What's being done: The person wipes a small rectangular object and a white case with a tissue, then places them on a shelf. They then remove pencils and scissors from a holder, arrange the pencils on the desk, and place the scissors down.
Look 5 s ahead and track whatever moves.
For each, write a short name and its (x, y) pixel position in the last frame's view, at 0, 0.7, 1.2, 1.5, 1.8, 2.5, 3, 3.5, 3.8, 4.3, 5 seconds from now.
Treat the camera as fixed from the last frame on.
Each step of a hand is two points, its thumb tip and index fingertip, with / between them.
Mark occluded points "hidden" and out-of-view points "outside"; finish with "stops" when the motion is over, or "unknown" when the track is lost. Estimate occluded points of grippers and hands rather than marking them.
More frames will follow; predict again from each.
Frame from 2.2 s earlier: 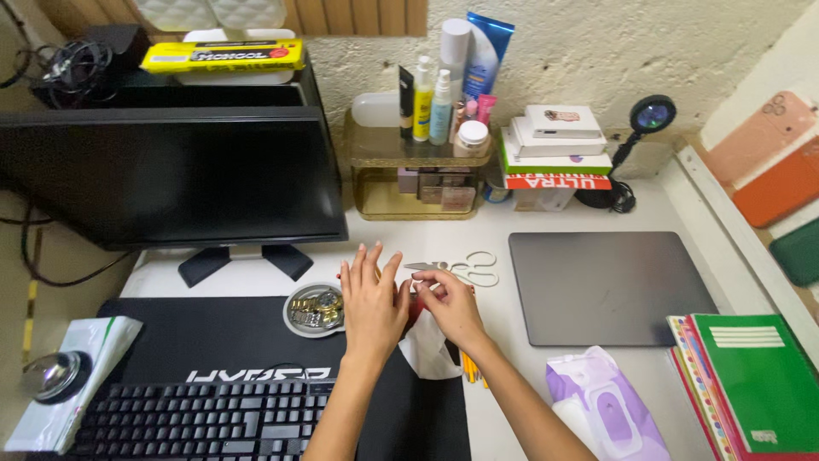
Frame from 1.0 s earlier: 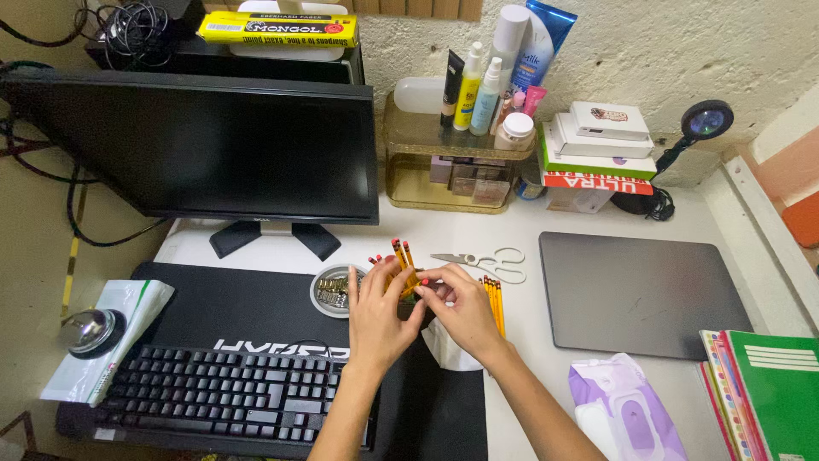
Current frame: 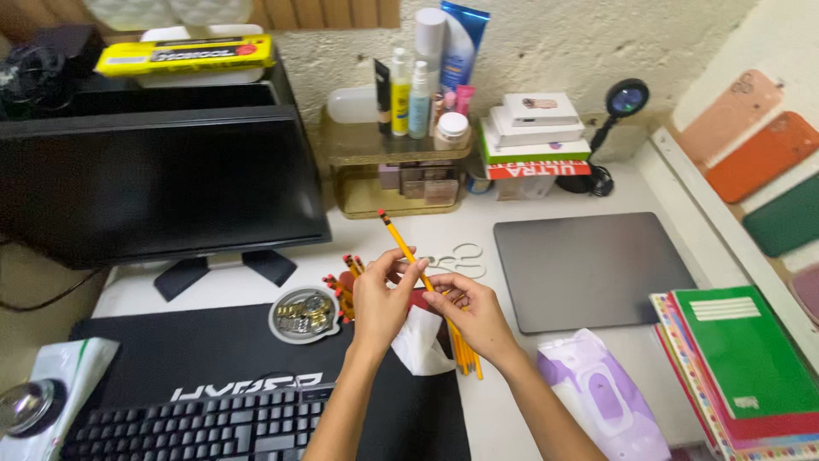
yellow pencil with red eraser: (413, 264) (500, 309) (498, 331) (492, 329) (488, 328) (473, 322) (473, 322) (473, 322) (473, 322) hidden hidden
yellow pencil with red eraser: hidden hidden hidden hidden hidden hidden hidden hidden (374, 293) (381, 281) (472, 292)
left hand: (423, 263)/(413, 249) (491, 294)/(481, 276) (477, 332)/(463, 299) (474, 339)/(464, 308) (471, 339)/(463, 309) (464, 314)/(459, 285) (424, 287)/(423, 263) (365, 298)/(361, 274) (362, 309)/(357, 282) (378, 288)/(374, 276) (471, 286)/(465, 277)
right hand: (429, 298)/(427, 287) (494, 322)/(498, 317) (489, 342)/(497, 339) (483, 340)/(492, 337) (482, 338)/(487, 332) (471, 319)/(472, 308) (425, 303)/(419, 286) (385, 307)/(383, 285) (378, 302)/(377, 290) (391, 285)/(389, 267) (476, 313)/(474, 300)

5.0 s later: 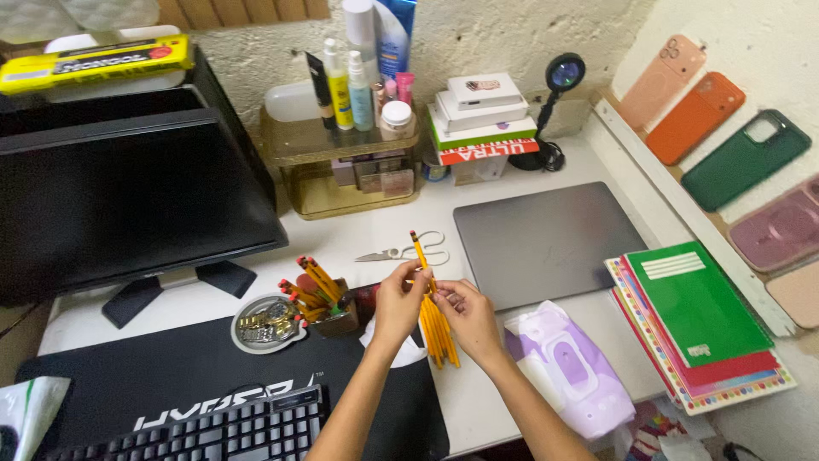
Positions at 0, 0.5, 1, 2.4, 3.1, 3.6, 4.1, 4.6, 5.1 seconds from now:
yellow pencil with red eraser: (429, 277) (462, 314) (448, 317) hidden (426, 319) (426, 319) (426, 319) (426, 319) hidden
yellow pencil with red eraser: hidden hidden hidden hidden hidden (281, 314) (278, 315) (277, 296) (313, 293)
left hand: (428, 271)/(423, 263) (444, 317)/(431, 288) (440, 327)/(432, 298) (405, 306)/(404, 274) (288, 297)/(284, 284) (275, 319)/(276, 314) (272, 322)/(274, 317) (304, 315)/(286, 297) (326, 296)/(322, 283)
right hand: (435, 297)/(433, 284) (462, 319)/(467, 312) (452, 318)/(456, 314) (410, 286)/(409, 279) (330, 319)/(325, 301) (300, 342)/(304, 319) (292, 328)/(297, 317) (286, 300)/(292, 287) (331, 284)/(331, 276)

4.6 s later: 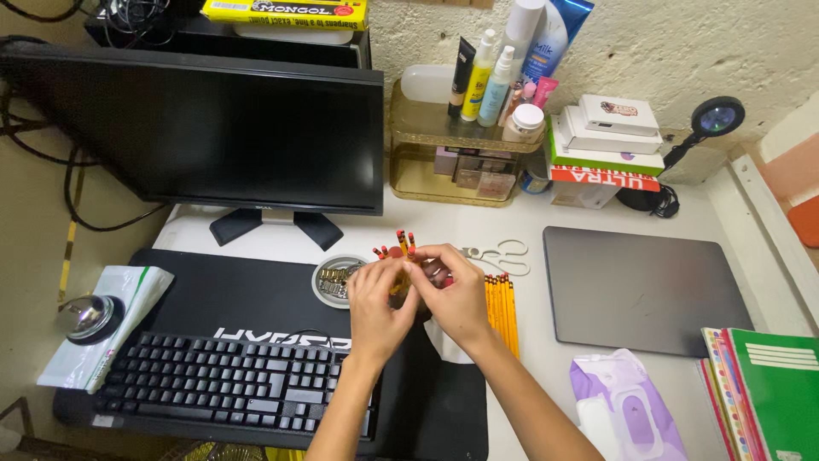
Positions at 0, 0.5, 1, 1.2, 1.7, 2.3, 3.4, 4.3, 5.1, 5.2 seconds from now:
yellow pencil with red eraser: (402, 259) (436, 266) (500, 272) (521, 290) (543, 328) (533, 324) (519, 331) stops
left hand: (416, 283)/(405, 262) (446, 272)/(443, 259) (511, 282)/(510, 269) (529, 298)/(522, 285) (538, 330)/(530, 303) (517, 348)/(510, 311) (506, 320)/(511, 287) (413, 273)/(401, 255) (395, 297)/(389, 291) (397, 294)/(392, 289)
right hand: (408, 264)/(416, 254) (455, 262)/(455, 255) (510, 307)/(513, 294) (524, 320)/(526, 306) (542, 334)/(547, 328) (533, 333)/(537, 329) (516, 310)/(516, 303) (438, 284)/(438, 274) (405, 306)/(399, 287) (407, 307)/(401, 286)

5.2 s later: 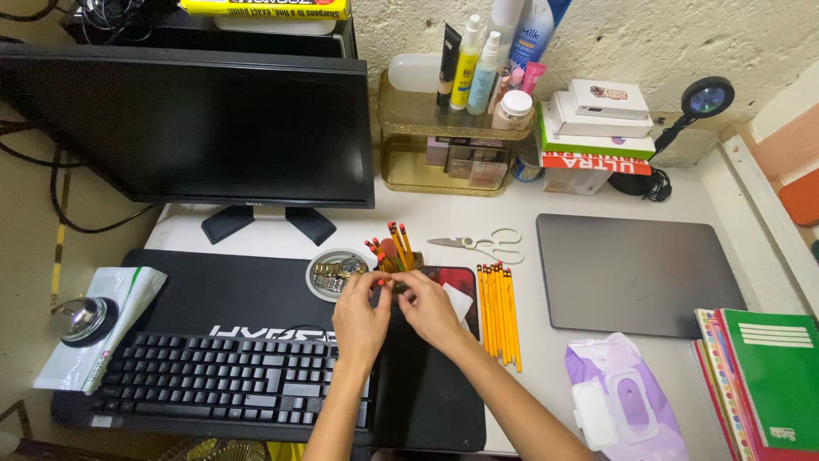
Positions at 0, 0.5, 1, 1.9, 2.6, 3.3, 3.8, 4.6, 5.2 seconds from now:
yellow pencil with red eraser: (383, 283) (406, 253) (477, 258) (542, 307) (530, 318) (529, 320) (531, 319) (526, 322) (521, 326)
left hand: (389, 283)/(385, 278) (408, 249)/(400, 240) (471, 236)/(464, 226) (529, 310)/(522, 281) (516, 331)/(514, 299) (516, 333)/(513, 300) (520, 331)/(514, 298) (475, 277)/(476, 252) (397, 261)/(371, 246)
right hand: (401, 296)/(394, 276) (412, 278)/(413, 263) (467, 275)/(473, 267) (538, 319)/(544, 312) (530, 321)/(534, 316) (533, 320)/(530, 312) (532, 317)/(533, 307) (476, 282)/(477, 271) (416, 279)/(417, 267)

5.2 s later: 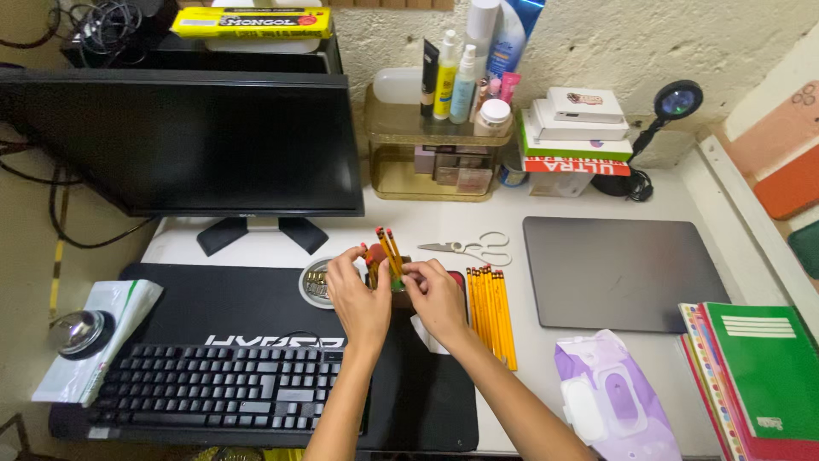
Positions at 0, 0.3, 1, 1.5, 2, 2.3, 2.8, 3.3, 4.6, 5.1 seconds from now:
yellow pencil with red eraser: hidden (369, 268) (373, 268) (392, 249) (444, 267) (477, 265) (522, 293) (531, 315) (516, 319) (513, 319)
left hand: (385, 262)/(360, 249) (375, 271)/(360, 268) (375, 271)/(366, 268) (398, 252)/(390, 245) (449, 248)/(440, 242) (484, 255)/(474, 242) (519, 287)/(513, 269) (515, 328)/(510, 294) (512, 340)/(507, 303) (508, 321)/(500, 286)
right hand: (405, 279)/(405, 268) (385, 281)/(383, 269) (387, 287)/(384, 271) (398, 279)/(401, 267) (446, 273)/(447, 262) (484, 280)/(485, 268) (528, 296)/(529, 290) (534, 314)/(538, 304) (525, 312)/(524, 307) (522, 299)/(520, 296)

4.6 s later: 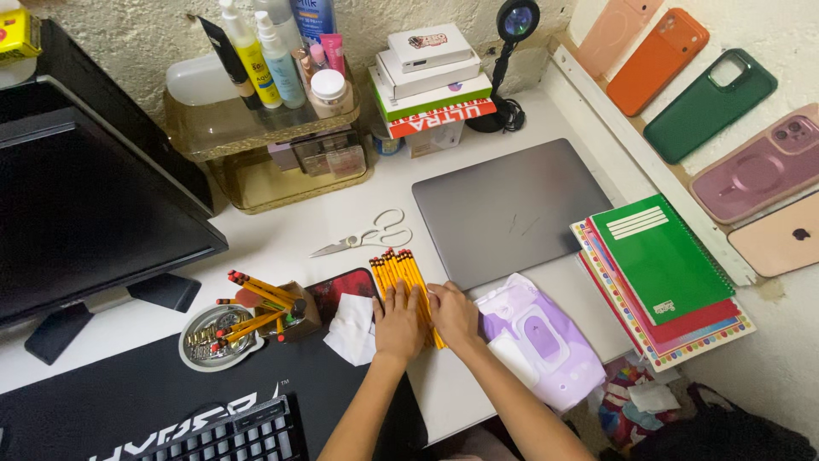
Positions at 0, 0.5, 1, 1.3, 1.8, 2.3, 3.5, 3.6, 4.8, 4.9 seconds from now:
yellow pencil with red eraser: hidden hidden hidden hidden hidden (240, 338) (369, 308) (382, 310) (382, 320) (382, 320)
left hand: (428, 323)/(413, 287) (415, 311)/(396, 277) (354, 289)/(338, 260) (298, 294)/(285, 268) (232, 333)/(222, 307) (234, 348)/(215, 323) (368, 315)/(357, 288) (381, 324)/(371, 299) (383, 350)/(372, 316) (386, 349)/(370, 312)
right hand: (431, 293)/(429, 286) (420, 285)/(419, 281) (365, 283)/(363, 271) (318, 316)/(312, 303) (275, 353)/(271, 323) (254, 341)/(251, 323) (372, 301)/(372, 299) (382, 300)/(384, 300) stops

